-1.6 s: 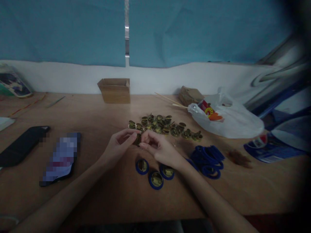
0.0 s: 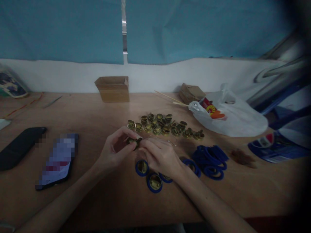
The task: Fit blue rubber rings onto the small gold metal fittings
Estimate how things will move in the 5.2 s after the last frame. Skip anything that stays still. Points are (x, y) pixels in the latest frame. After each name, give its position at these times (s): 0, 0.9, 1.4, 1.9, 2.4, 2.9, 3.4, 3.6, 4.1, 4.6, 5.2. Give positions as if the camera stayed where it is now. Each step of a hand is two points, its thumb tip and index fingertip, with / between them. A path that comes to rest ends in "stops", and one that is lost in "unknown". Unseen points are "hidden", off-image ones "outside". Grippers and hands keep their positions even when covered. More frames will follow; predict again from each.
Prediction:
blue rubber ring: hidden hidden hidden hidden hidden hidden hidden hidden hidden (224, 149) (144, 135)
left hand: (136, 143)/(136, 140) (137, 143)/(135, 139) (134, 138)/(135, 135) (137, 140)/(138, 138) (139, 137)/(139, 132) (142, 146)/(138, 135) (140, 144)/(137, 134) (140, 143)/(137, 134) (145, 149)/(141, 139) (145, 151)/(143, 141) (145, 148)/(142, 137)
right hand: (145, 148)/(139, 150) (145, 149)/(139, 153) (139, 147)/(140, 140) (143, 145)/(146, 145) (156, 127)/(158, 131) (164, 130)/(163, 133) (164, 129)/(162, 126) (163, 127)/(160, 128) (228, 153)/(226, 145) (224, 152)/(224, 146) (145, 143)/(141, 137)

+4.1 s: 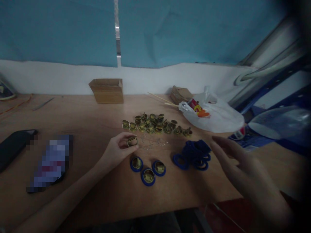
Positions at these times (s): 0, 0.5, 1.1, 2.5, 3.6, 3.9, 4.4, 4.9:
small gold metal fitting: (132, 141) (133, 143) (130, 141) (136, 134) (134, 134) (133, 136) (133, 135) (134, 134)
blue rubber ring: hidden (207, 143) (136, 133) (136, 134) (134, 134) stops
left hand: (139, 146)/(136, 137) (139, 148)/(137, 139) (139, 145)/(136, 135) (133, 138)/(134, 129) (131, 136)/(133, 128) (131, 137)/(133, 129) (131, 135)/(133, 126) (133, 139)/(133, 124)
right hand: (210, 145)/(209, 139) (207, 144)/(207, 140) (139, 139)/(135, 134) (134, 142)/(136, 131) (141, 133)/(138, 136) (141, 135)/(140, 141) (142, 133)/(142, 140) (140, 135)/(140, 140)

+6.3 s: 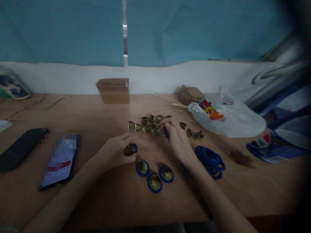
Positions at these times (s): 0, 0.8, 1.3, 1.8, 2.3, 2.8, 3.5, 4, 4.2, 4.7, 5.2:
small gold metal fitting: (130, 150) (127, 157) stops
blue rubber ring: (131, 150) (128, 159) stops
small gold metal fitting: (131, 125) (131, 125) (135, 130) (145, 133) (143, 133) (142, 133) (143, 135) (142, 136) (143, 137) (144, 137) (143, 134)
blue rubber ring: (166, 133) (160, 132) (152, 130) (144, 134) (143, 134) (142, 133) (143, 136) stops
left hand: (133, 152)/(132, 149) (134, 129)/(133, 123) (140, 135)/(135, 126) (144, 140)/(144, 126) (139, 136)/(142, 125) (139, 134)/(141, 126) (140, 137)/(142, 127) stops
right hand: (167, 123)/(160, 126) (155, 132)/(157, 127) (152, 135)/(150, 125) (146, 140)/(143, 127) (144, 141)/(143, 128) (147, 138)/(146, 125) (150, 135)/(142, 129) (149, 140)/(142, 128) (148, 141)/(141, 130) (150, 138)/(143, 129) (149, 137)/(146, 125)

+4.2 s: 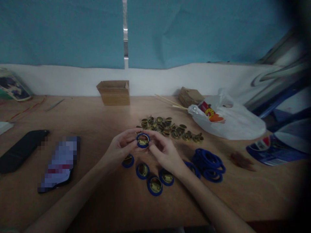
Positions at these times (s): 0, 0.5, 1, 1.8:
right hand: (148, 144)/(141, 132) (150, 140)/(143, 132) (149, 140)/(146, 128) (149, 139)/(144, 132)

